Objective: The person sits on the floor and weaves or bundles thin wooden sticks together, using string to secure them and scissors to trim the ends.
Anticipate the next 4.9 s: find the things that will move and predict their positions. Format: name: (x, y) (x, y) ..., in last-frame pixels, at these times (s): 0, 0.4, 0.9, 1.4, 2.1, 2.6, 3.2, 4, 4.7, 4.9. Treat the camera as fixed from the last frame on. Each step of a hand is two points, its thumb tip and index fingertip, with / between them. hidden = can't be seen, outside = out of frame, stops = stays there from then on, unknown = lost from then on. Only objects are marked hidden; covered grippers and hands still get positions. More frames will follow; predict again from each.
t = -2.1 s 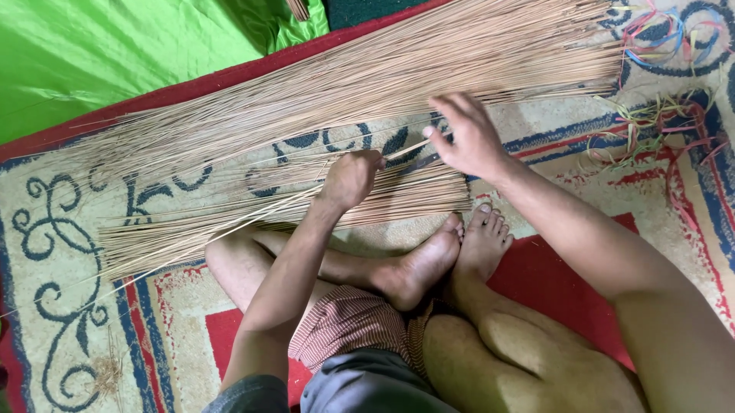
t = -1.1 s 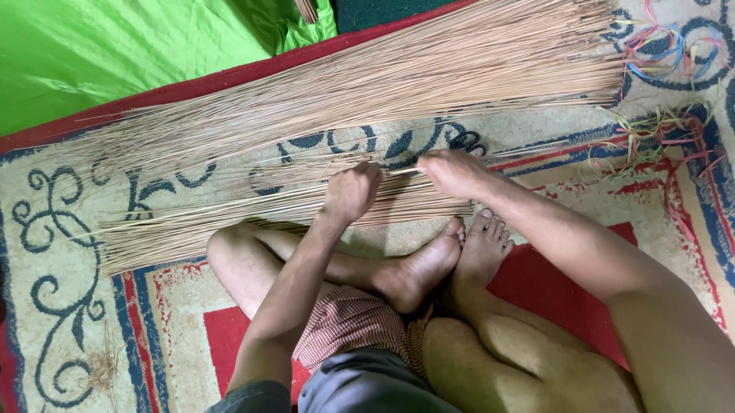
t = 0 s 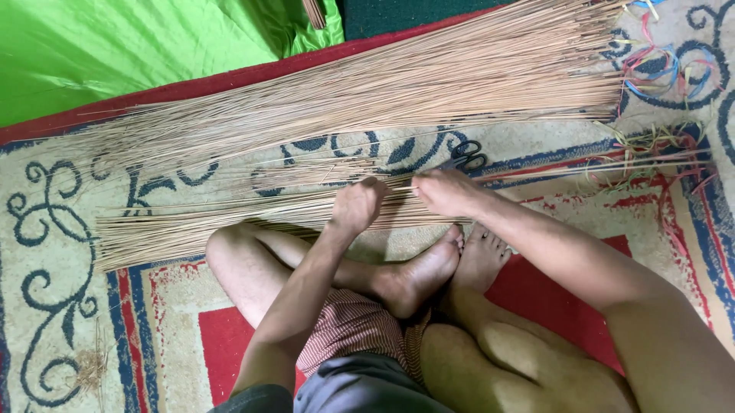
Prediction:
black-handled scissors: (457, 158) (457, 158) (457, 158) (457, 158) (457, 158) (450, 165) (447, 147) (375, 161) stops
pair of long thin sticks: (459, 181) (504, 168) (489, 184) (420, 181) (442, 226) (413, 220) (418, 228) (416, 230) (419, 234) (422, 235)
left hand: (382, 193)/(382, 196) (362, 188)/(362, 190) (383, 192)/(383, 194) (386, 195)/(385, 183) (358, 183)/(360, 170) (359, 188)/(361, 179) (358, 190)/(353, 175) (369, 190)/(369, 174) (374, 190)/(374, 174) (375, 192)/(375, 175)
right hand: (426, 192)/(416, 191) (448, 177)/(447, 180) (423, 189)/(419, 194) (425, 185)/(426, 191) (411, 211)/(409, 218) (481, 164)/(477, 151) (477, 159)/(479, 146) (405, 176)/(420, 149) (400, 180)/(418, 153) (400, 180)/(419, 152)

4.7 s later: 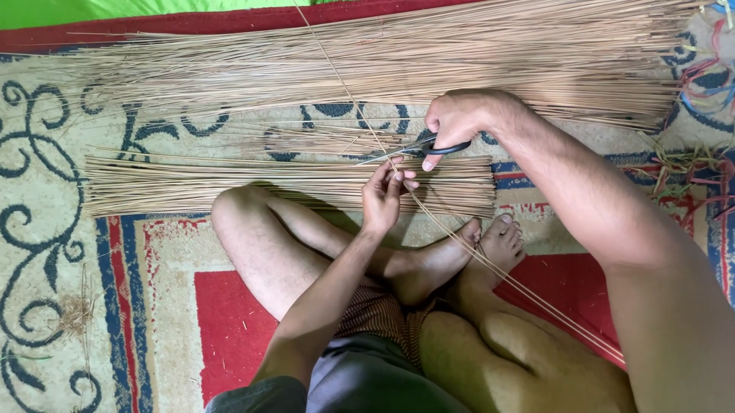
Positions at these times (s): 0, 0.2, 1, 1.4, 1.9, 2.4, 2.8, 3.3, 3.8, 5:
black-handled scissors: (411, 148) (411, 149) (418, 154) (464, 127) (466, 114) stops
pair of long thin sticks: (439, 225) (442, 227) (495, 273) (488, 259) (486, 240) (503, 173) (561, 159) (571, 154) (520, 152) (382, 156)
left hand: (397, 172)/(400, 155) (399, 174)/(402, 156) (395, 182)/(397, 167) (382, 180)/(382, 168) (370, 164)/(368, 152) (306, 137)/(301, 128) (414, 172)/(416, 166) (408, 161)/(410, 164) (402, 160)/(400, 158) (395, 158)/(393, 161)
right hand: (431, 167)/(453, 140) (431, 167)/(456, 139) (426, 174)/(451, 152) (490, 144)/(494, 134) (440, 163)/(443, 164) (442, 161)/(439, 176) (448, 149)/(440, 157) (443, 161)/(434, 170) (452, 157)/(443, 160) (451, 160)/(450, 163)

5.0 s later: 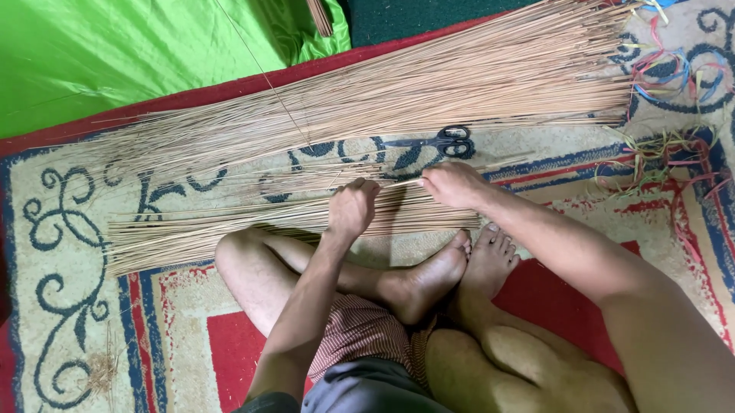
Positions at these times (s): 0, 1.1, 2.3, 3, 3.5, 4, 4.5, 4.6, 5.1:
pair of long thin sticks: (365, 190) (268, 221) (274, 215) (286, 210) (289, 209) (290, 210) hidden hidden hidden
left hand: (376, 191)/(376, 193) (381, 193)/(380, 196) (372, 193)/(372, 195) (376, 198)/(376, 199) (377, 200)/(375, 199) (379, 203)/(376, 202) (377, 201)/(373, 196) (371, 200)/(368, 195) (351, 202)/(353, 200)
right hand: (429, 186)/(431, 189) (452, 187)/(458, 191) (470, 175)/(464, 169) (474, 180)/(470, 173) (473, 184)/(474, 176) (475, 189)/(476, 180) (482, 186)/(483, 179) (485, 185)/(485, 179) (483, 192)/(479, 186)

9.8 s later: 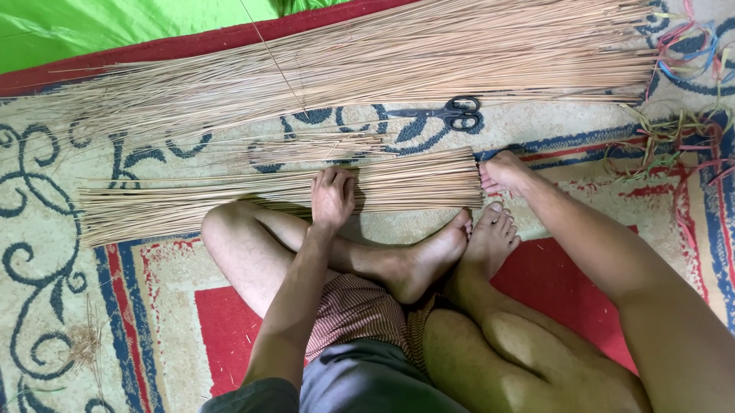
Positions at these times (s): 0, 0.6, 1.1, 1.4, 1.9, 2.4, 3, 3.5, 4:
left hand: (351, 181)/(352, 180) (352, 181)/(353, 180) (352, 182)/(353, 181) (353, 181)/(353, 181) (353, 182)/(354, 180) (353, 182)/(354, 180) (353, 183)/(354, 181) (353, 183)/(354, 181) (380, 204)/(361, 170)
right hand: (479, 167)/(483, 171) (480, 168)/(483, 172) (480, 169)/(483, 176) (480, 168)/(484, 177) (480, 173)/(484, 178) (477, 190)/(485, 174) (477, 187)/(484, 174) (480, 182)/(486, 174) (465, 186)/(458, 154)

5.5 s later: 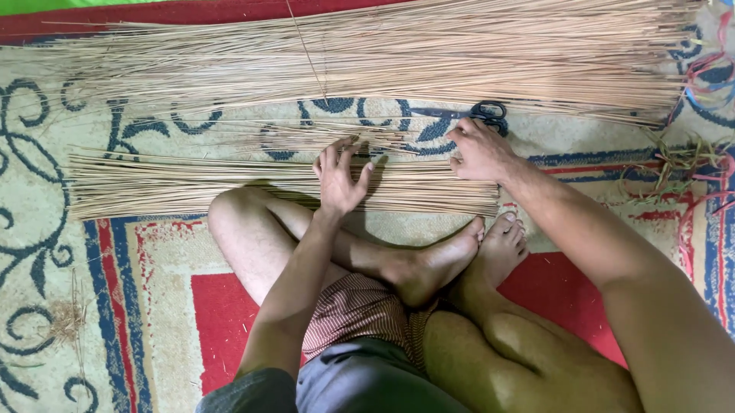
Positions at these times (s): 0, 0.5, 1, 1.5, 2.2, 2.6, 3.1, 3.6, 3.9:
short thin stick offcut: (305, 48) (294, 34) hidden hidden hidden hidden hidden hidden hidden
thin wooden stick: hidden hidden hidden hidden hidden hidden hidden (347, 72) (391, 105)
left hand: (372, 163)/(361, 146) (329, 86)/(311, 71) (368, 145)/(364, 122) (376, 142)/(381, 135) (365, 158)/(357, 115) (357, 151)/(362, 117) (352, 88)/(349, 77) (346, 76)/(342, 77) (371, 121)/(378, 121)
right hand: (453, 162)/(455, 141) (420, 139)/(415, 115) (383, 142)/(382, 151) (410, 138)/(407, 129) (425, 144)/(424, 136) (425, 146)/(425, 139) (428, 140)/(427, 130) (433, 128)/(432, 119) (407, 121)/(402, 102)

